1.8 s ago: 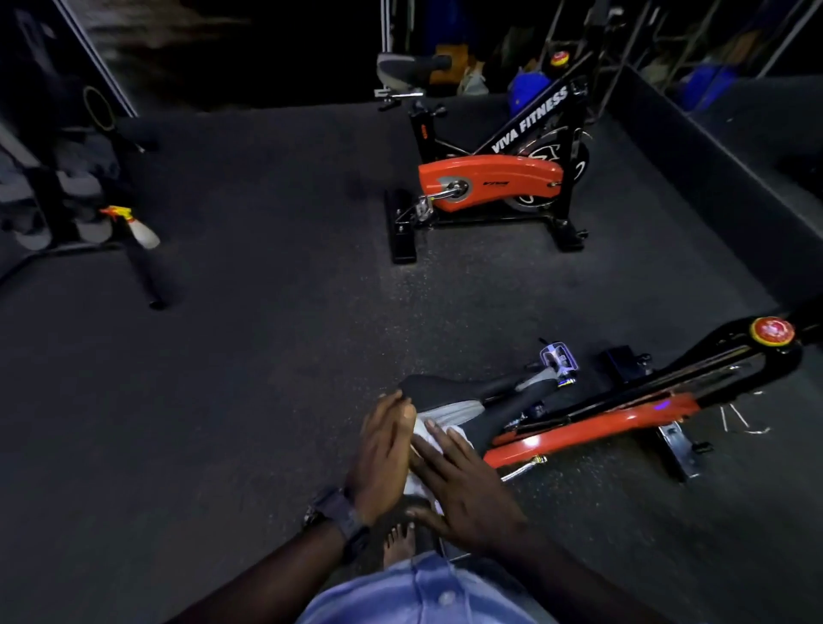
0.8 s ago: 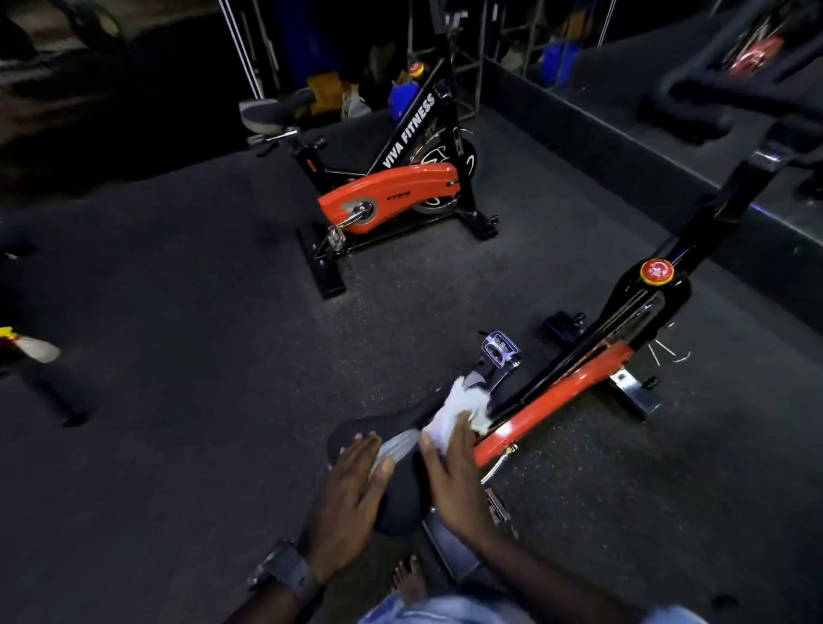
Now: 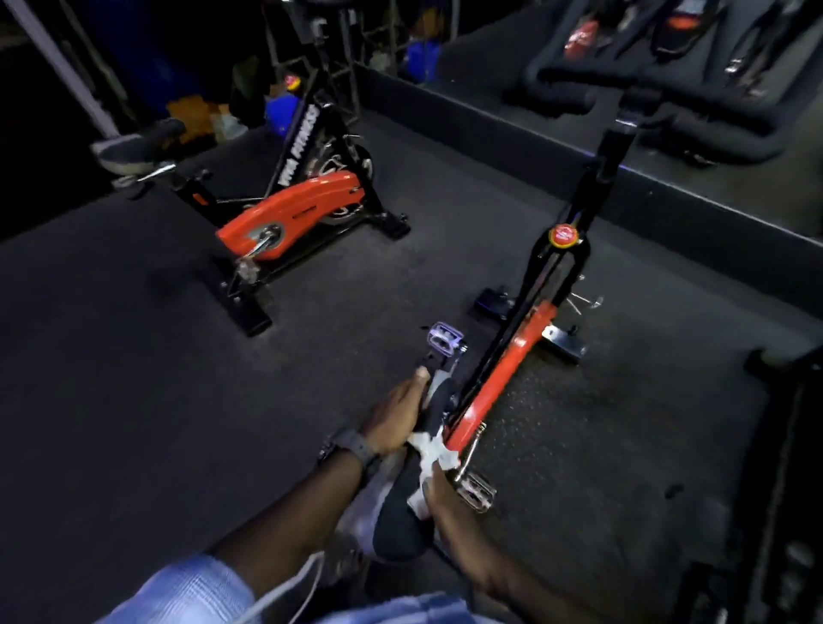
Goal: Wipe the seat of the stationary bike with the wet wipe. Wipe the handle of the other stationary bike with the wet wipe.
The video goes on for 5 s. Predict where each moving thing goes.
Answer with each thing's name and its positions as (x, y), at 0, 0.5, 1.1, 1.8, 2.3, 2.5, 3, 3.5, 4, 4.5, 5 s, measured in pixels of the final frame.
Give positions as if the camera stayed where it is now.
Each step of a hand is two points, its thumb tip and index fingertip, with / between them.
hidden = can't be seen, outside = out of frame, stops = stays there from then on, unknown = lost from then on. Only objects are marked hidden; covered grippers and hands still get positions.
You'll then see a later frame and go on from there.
white wet wipe: (431, 463) (431, 474) (420, 532) (342, 440) (410, 390) (426, 388) (418, 435) (401, 271) (145, 5) outside outside
left hand: (432, 363)/(443, 379) (416, 389)/(427, 387) (402, 398)/(419, 405) (384, 364)/(407, 393) (389, 361)/(412, 392) (407, 358)/(427, 392) (409, 361)/(436, 395) (335, 242)/(373, 257) outside outside outside
right hand: (425, 468)/(414, 469) (405, 479)/(406, 491) (376, 540)/(419, 516) (284, 522)/(310, 498) (399, 401)/(412, 394) (413, 401)/(443, 381) (408, 444)/(429, 433) (406, 282)/(397, 304) (146, 6)/(140, 36) outside outside

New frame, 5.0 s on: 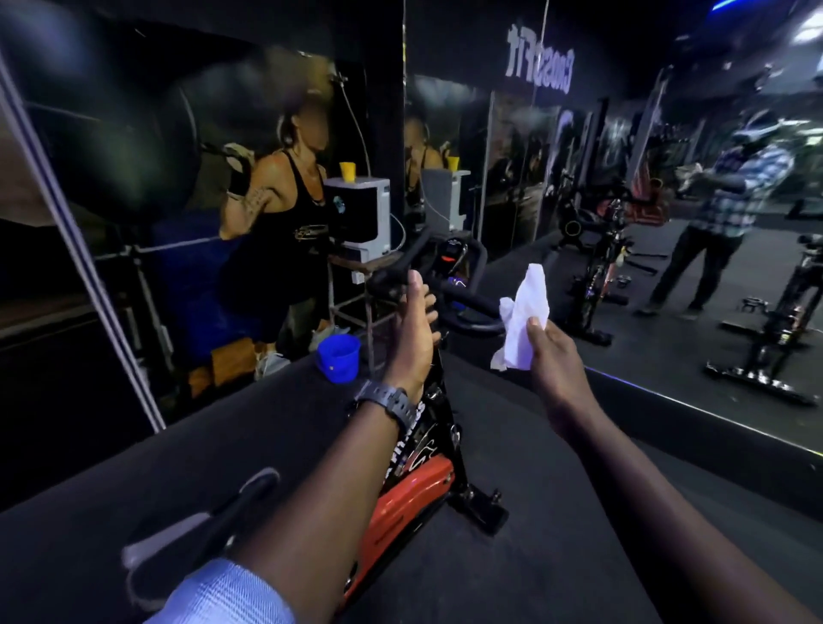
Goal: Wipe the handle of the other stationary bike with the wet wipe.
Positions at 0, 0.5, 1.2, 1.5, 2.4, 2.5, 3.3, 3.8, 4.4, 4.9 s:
white wet wipe: (522, 319) (477, 307) (435, 313) (446, 317) (448, 336) (449, 333) (460, 310) (468, 328) (478, 318) (490, 308)
left hand: (411, 279)/(429, 284) (428, 257)/(439, 266) (425, 264)/(444, 276) (426, 263)/(452, 278) (422, 258)/(450, 276) (421, 260)/(450, 275) (430, 256)/(458, 276) (438, 250)/(466, 272) (474, 261)/(490, 278) (483, 260)/(498, 277)
right hand: (528, 317)/(503, 321) (475, 317)/(482, 312) (442, 327)/(447, 319) (435, 322)/(459, 306) (427, 309)/(436, 312) (420, 305)/(428, 309) (424, 314)/(430, 317) (449, 350)/(461, 317) (487, 305)/(509, 299) (495, 308)/(491, 297)

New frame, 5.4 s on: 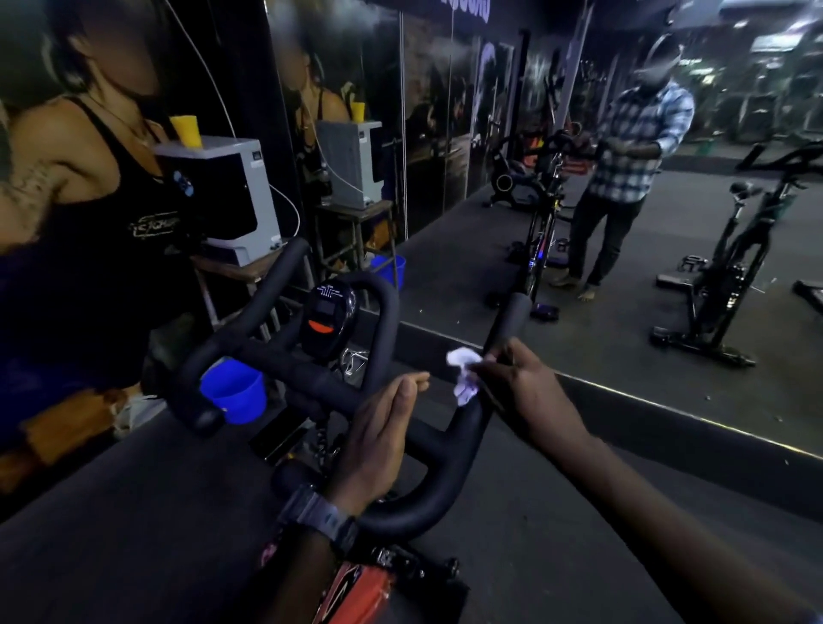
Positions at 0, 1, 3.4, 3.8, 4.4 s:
white wet wipe: (464, 374) (484, 404) hidden (499, 409) (464, 440)
left hand: (405, 379)/(433, 376) (413, 383)/(437, 382) (435, 493)/(395, 484) (462, 503)/(426, 472) (469, 468)/(447, 433)
right hand: (474, 375)/(479, 367) (491, 416)/(483, 412) unknown

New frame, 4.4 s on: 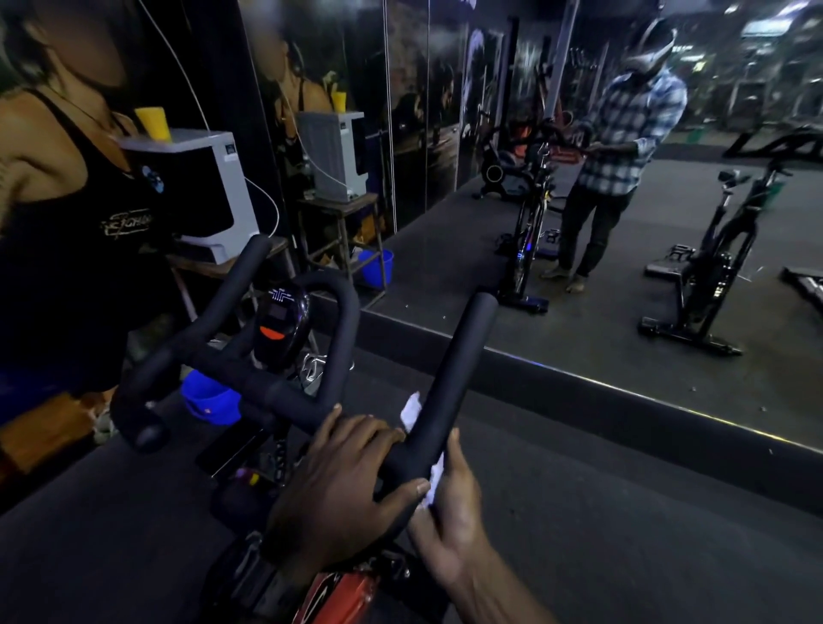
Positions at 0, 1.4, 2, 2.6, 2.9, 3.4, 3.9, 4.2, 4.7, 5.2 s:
white wet wipe: (426, 450) (424, 342) (388, 450) (332, 436) (259, 399) (255, 410) (249, 417) (247, 401) (226, 384) (208, 371)
left hand: (424, 484)/(405, 444) (413, 461)/(397, 439) (289, 429)/(298, 394) (265, 426)/(277, 400) (256, 413)/(258, 390) (241, 413)/(242, 372) (235, 384)/(251, 348) (208, 361)/(237, 342) (179, 349)/(190, 324) (183, 349)/(204, 332)
right hand: (448, 426)/(408, 415) (441, 373)/(429, 342) (409, 479)/(372, 439) (348, 464)/(329, 434) (257, 398)/(265, 388) (267, 408)/(267, 403) (255, 400)/(253, 402) (263, 414)/(245, 415) (189, 363)/(199, 359) (226, 394)/(223, 378)

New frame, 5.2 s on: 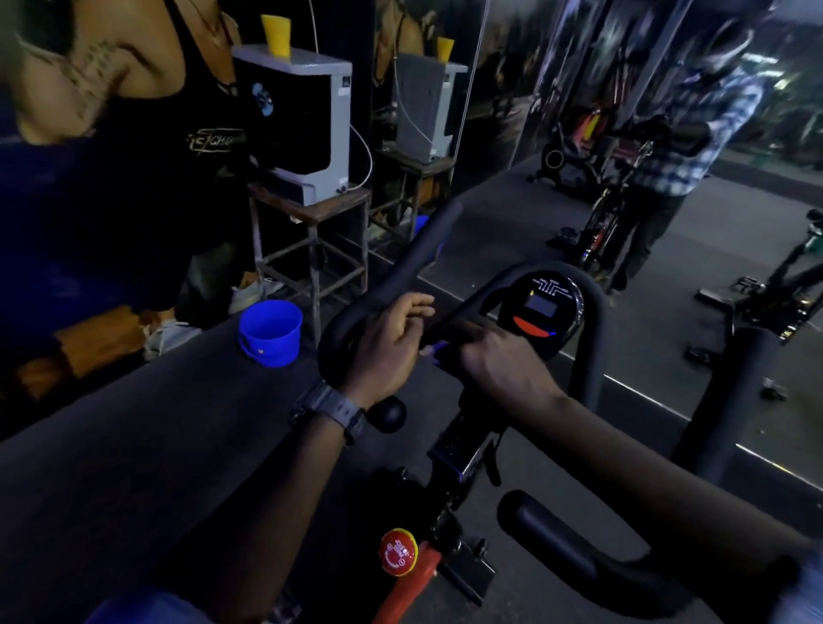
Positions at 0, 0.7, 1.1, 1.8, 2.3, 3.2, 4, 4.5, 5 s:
white wet wipe: (432, 349) (548, 394) (571, 371) (558, 278) (516, 271) (476, 270) (527, 263) (617, 329) (589, 285)
left hand: (417, 322)/(434, 306) (438, 338)/(447, 323) (481, 296)/(483, 289) (525, 213)/(531, 254) (500, 210)/(504, 243) (441, 214)/(468, 263) (465, 233)/(483, 277) (488, 237)/(505, 280) (510, 241)/(515, 266)
right hand: (452, 379)/(449, 360) (577, 415)/(570, 403) (575, 384)/(582, 373) (582, 306)/(581, 283) (541, 233)/(541, 231) (482, 245)/(491, 241) (556, 249)/(540, 248) (622, 341)/(620, 354) (611, 312)/(587, 300)

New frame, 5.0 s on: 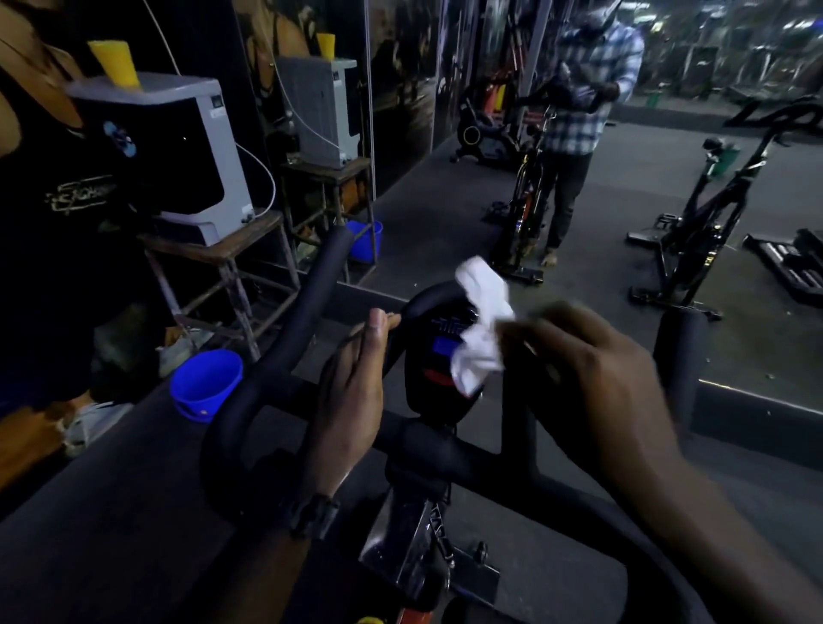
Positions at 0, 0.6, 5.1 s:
white wet wipe: (481, 327) (401, 407) (189, 411)
left hand: (371, 299)/(406, 305) (360, 308)/(429, 324) (101, 413)/(194, 396)
right hand: (510, 358)/(484, 343) (413, 423)/(422, 407) (224, 396)/(221, 381)

